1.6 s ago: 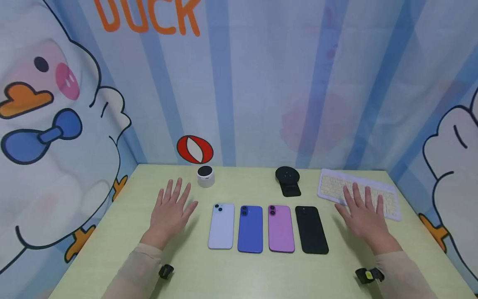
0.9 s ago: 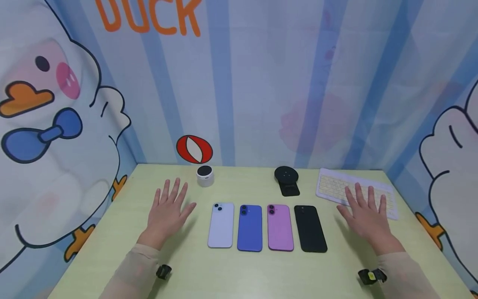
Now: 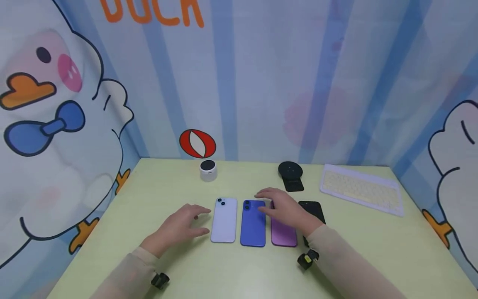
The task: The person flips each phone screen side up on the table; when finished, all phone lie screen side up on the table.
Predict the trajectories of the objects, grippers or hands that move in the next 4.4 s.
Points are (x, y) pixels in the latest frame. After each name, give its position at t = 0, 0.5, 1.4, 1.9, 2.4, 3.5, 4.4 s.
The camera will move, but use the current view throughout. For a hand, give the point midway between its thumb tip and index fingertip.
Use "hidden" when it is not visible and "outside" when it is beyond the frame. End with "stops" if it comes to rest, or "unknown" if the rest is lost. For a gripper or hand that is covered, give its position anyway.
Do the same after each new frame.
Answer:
light blue phone: (224, 220) (224, 220) (225, 219) (223, 218) (224, 217) (218, 216) (211, 216)
left hand: (211, 215) (215, 223) (217, 222) (217, 220) (221, 219) (219, 212) (208, 213)
right hand: (256, 198) (236, 201) (234, 203) (233, 202) (231, 199) (221, 198) (222, 205)

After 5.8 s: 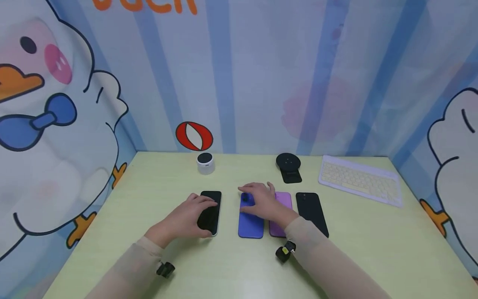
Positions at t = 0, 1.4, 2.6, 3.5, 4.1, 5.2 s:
dark blue phone: (251, 216) (251, 215) (250, 214) (248, 212) (242, 212) (240, 213)

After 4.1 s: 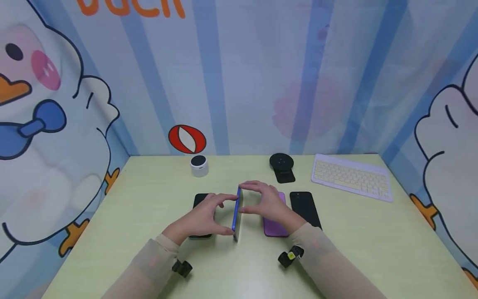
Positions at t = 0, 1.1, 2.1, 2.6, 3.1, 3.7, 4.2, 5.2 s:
left hand: (236, 210) (227, 211) (229, 215) (233, 211) (255, 213) (263, 215) stops
right hand: (239, 194) (244, 201) (245, 199) (255, 199) (276, 194) (281, 198) stops

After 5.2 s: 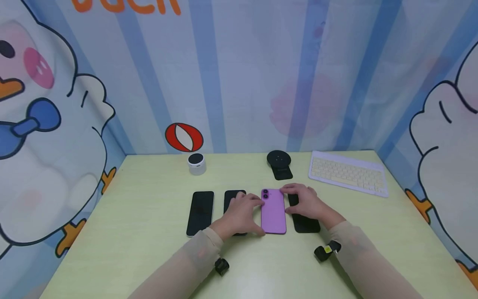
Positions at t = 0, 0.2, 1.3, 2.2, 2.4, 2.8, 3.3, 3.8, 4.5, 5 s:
pink phone: (273, 211) (273, 210) (271, 207) (267, 205) (266, 205) (264, 206) (267, 209) stops
right hand: (278, 195) (278, 194) (273, 190) (267, 189) (266, 188) (267, 194) (271, 196) (274, 196) (277, 195) (294, 190)

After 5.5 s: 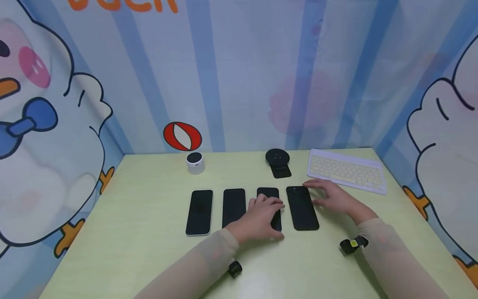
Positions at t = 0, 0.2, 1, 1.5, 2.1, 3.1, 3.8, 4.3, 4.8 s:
black phone: (302, 208) (302, 208) (302, 209) (301, 209) (302, 208) (301, 206) (297, 206) (294, 206) (292, 206)
left hand: (281, 215) (284, 216) (289, 212) (287, 211) (288, 211) (294, 213) (295, 205) (290, 204) (287, 204)

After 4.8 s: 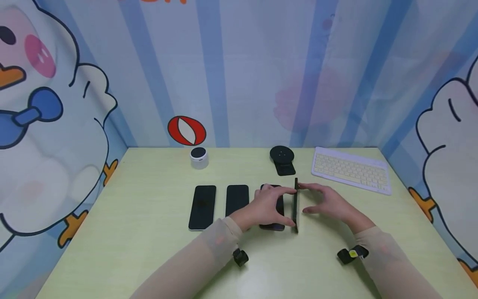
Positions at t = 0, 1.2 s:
right hand: (295, 193) (306, 195)

